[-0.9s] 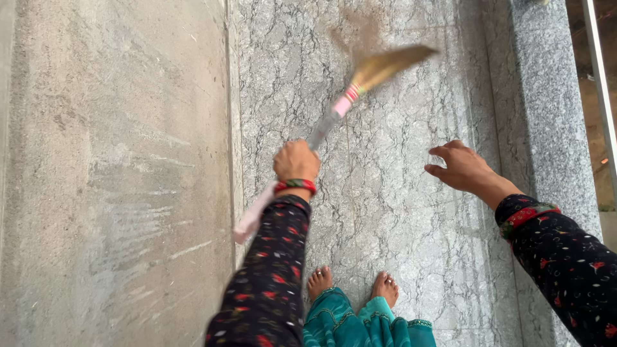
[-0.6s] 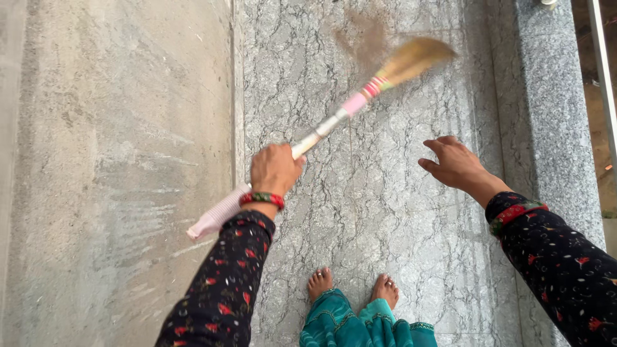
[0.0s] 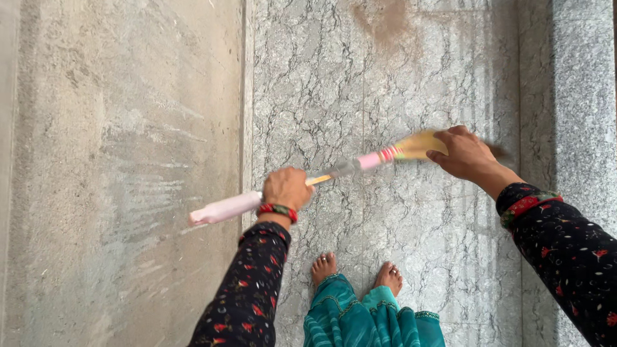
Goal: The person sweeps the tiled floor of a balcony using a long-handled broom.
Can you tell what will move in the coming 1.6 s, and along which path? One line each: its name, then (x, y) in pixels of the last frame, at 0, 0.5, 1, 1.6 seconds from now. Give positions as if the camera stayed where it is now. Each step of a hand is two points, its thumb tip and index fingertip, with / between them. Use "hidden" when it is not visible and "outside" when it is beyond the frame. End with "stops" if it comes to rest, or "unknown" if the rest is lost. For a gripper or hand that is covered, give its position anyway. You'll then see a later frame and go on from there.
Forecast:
grass broom with pink handle: (345, 168) (366, 129) (349, 151) (351, 169)
left hand: (312, 189)/(299, 186) (332, 159)/(318, 157) (319, 176)/(308, 175) (323, 193)/(310, 190)
right hand: (428, 154)/(435, 134) (423, 153)/(430, 137) (425, 160)/(433, 144) (421, 167)/(428, 152)

